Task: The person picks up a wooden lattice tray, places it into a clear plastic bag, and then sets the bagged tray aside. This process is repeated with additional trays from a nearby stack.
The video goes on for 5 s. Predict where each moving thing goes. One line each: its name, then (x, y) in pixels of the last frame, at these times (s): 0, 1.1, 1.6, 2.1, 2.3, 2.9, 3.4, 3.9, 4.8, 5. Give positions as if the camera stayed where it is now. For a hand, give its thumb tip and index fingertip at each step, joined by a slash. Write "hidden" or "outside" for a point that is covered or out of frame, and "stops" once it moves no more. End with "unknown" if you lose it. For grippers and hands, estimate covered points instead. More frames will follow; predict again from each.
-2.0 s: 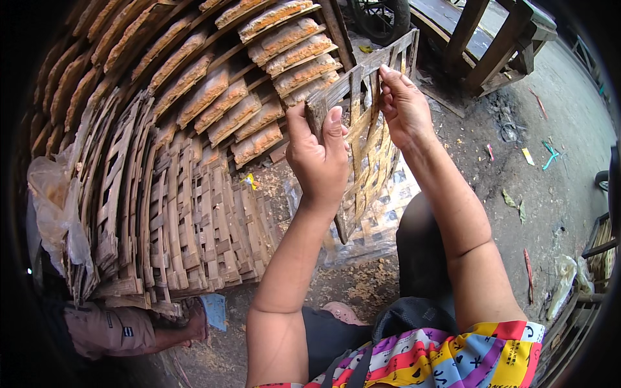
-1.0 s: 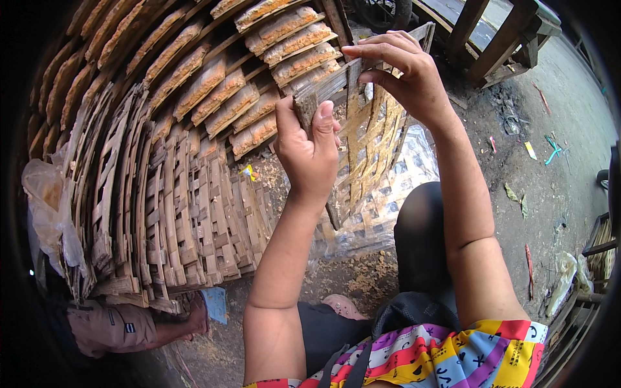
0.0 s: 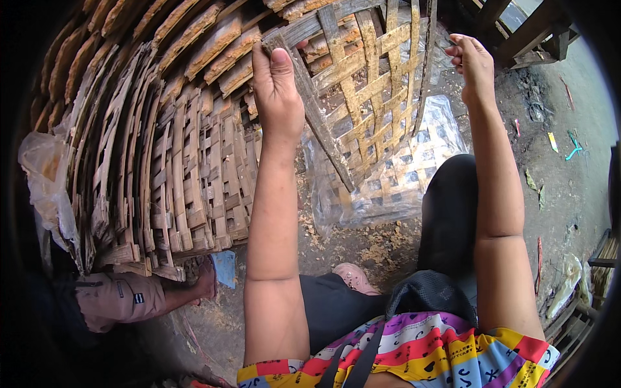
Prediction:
woven wooden lattice tray: (371, 92) (350, 74) (352, 71) (335, 99) (342, 95) (342, 87) (358, 79) (356, 83) (358, 82) (356, 89)
left hand: (275, 49)/(287, 39) (274, 33)/(283, 39) (270, 34)/(282, 42) (252, 51)/(266, 52) (259, 50)/(272, 48) (292, 41)/(288, 33) (307, 41)/(299, 30) (285, 51)/(297, 46) (290, 40)/(311, 44) (285, 44)/(296, 42)
right hand: (457, 40)/(448, 36) (330, 111)/(324, 103) (330, 106)/(329, 104) (448, 74)/(446, 66) (490, 76)/(491, 67) (339, 116)/(336, 119) (347, 112)/(345, 100) (337, 118)/(331, 99) (372, 75)/(371, 69) (491, 39)/(500, 35)

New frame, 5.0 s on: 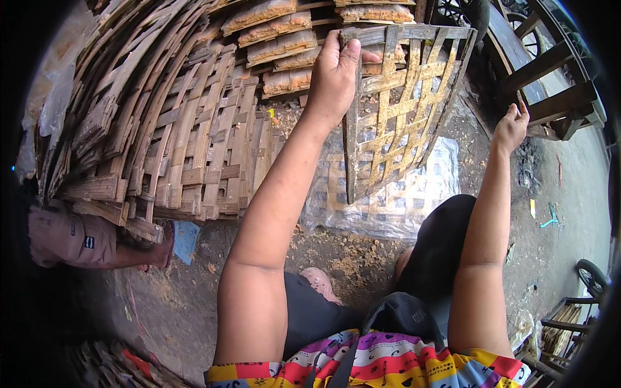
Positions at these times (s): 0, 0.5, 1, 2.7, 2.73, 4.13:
woven wooden lattice tray: (400, 105) (389, 103) (387, 101) (377, 109) (376, 107) (365, 103)
left hand: (357, 38)/(362, 42) (352, 51)/(349, 35) (345, 58)/(332, 37) (342, 65)/(329, 50) (341, 65)/(329, 50) (321, 87)/(301, 53)
right hand: (511, 104)/(519, 102) (372, 160)/(372, 153) (357, 152)/(360, 135) (362, 168)/(369, 163) (363, 167)/(369, 162) (354, 157)/(352, 134)

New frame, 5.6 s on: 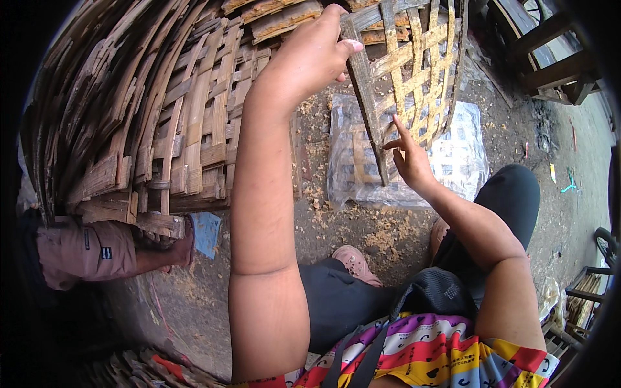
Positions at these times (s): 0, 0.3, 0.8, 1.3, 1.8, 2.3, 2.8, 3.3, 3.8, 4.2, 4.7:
woven wooden lattice tray: (412, 73) (413, 75) (413, 76) (413, 75) (411, 76) (414, 83) (409, 83) (410, 84) (409, 82) (410, 84) (414, 86)
left hand: (359, 46)/(336, 16) (366, 48)/(348, 14) (361, 39)/(345, 4) (357, 41)/(342, 10) (360, 41)/(349, 15) (374, 46)/(365, 18) (369, 48)/(356, 9) (359, 43)/(346, 7) (363, 43)/(344, 2) (369, 47)/(359, 8) (356, 51)/(339, 19)
right hand: (398, 151)/(395, 115) (406, 148)/(412, 142) (385, 148)/(392, 144) (386, 152)/(391, 154) (389, 154)/(392, 156) (390, 230)/(387, 224) (388, 155)/(398, 153) (385, 159)/(395, 152) (387, 165)/(390, 162) (387, 219)/(386, 215) (412, 173)/(417, 173)

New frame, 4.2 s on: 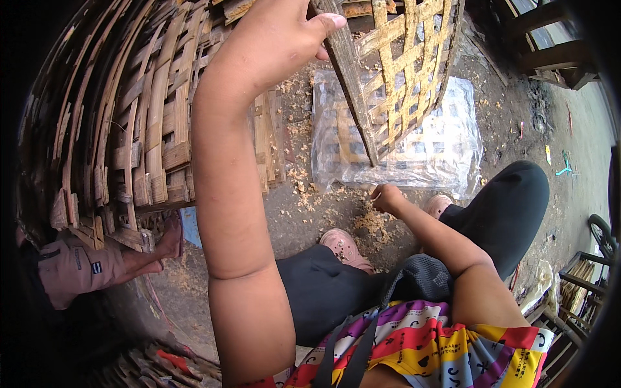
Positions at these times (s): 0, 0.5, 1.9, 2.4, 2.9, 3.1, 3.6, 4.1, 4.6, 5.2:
woven wooden lattice tray: (400, 63) (404, 64) (451, 59) (467, 67) (458, 59) (451, 54) (453, 51) (435, 52) (417, 56) (409, 56)
left hand: (348, 19)/outside (333, 24)/outside (391, 56)/(373, 12) (406, 58)/(393, 9) (393, 49)/(374, 7) (391, 46)/(373, 6) (367, 48)/(356, 8) (325, 50)/(301, 6) (312, 37)/outside (292, 34)/outside
right hand: (376, 199)/(375, 195) (401, 153)/(407, 152) (441, 51)/(448, 38) (442, 77)/(446, 69) (443, 89)/(443, 82) (457, 103)/(455, 97) (432, 96)/(437, 89) (433, 96)/(433, 88) (432, 95)/(436, 87) (434, 102)/(438, 77)

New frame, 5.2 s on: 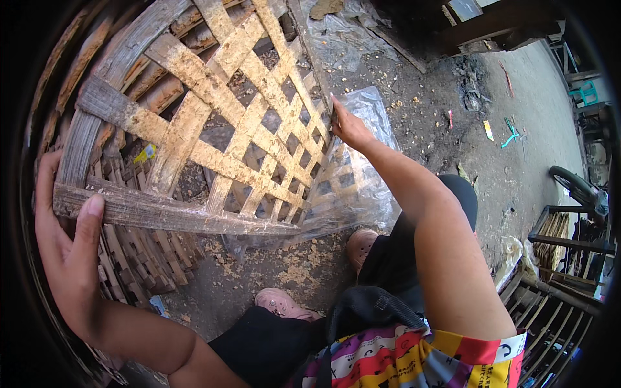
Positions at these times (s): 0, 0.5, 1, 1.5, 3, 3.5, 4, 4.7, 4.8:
woven wooden lattice tray: (233, 121) (265, 116) (244, 119) (234, 132) (176, 195) (152, 221) (138, 238) (152, 196) (153, 196)
left hand: (83, 204)/(60, 156) (104, 201)/(83, 160) (86, 206)/(70, 164) (81, 206)/(66, 167) unknown
right hand: (332, 126)/(329, 95) (322, 134)/(319, 115) (324, 136)/(327, 115) (346, 135)/(338, 122) (309, 137)/(307, 122) (305, 82)/(307, 69) (338, 125)/(327, 111) (339, 151)/(341, 131) (414, 136)/(433, 131)

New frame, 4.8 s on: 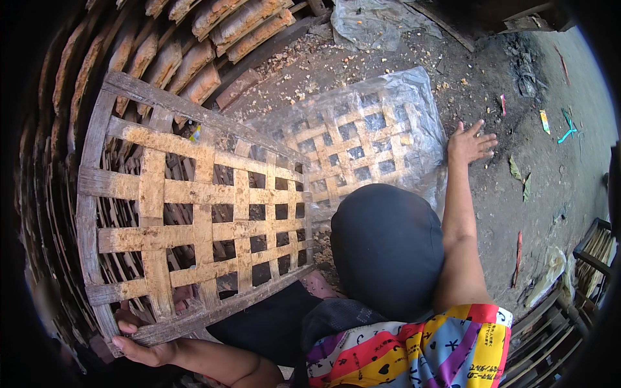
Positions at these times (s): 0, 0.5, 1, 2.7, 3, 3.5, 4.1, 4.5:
woven wooden lattice tray: (204, 204) (202, 212) (196, 196) (309, 203) stops
left hand: (112, 337)/(127, 326) (122, 321)/(116, 298) (123, 345)/(120, 323) (232, 291)/(232, 278) unknown
right hand: (462, 123)/(481, 120) (342, 182)/(335, 159) (362, 162)/(336, 174) (428, 95)/(421, 96) (349, 96)/(349, 94) (239, 223)/(231, 216) (263, 207)/(252, 198) (254, 197)/(238, 180)

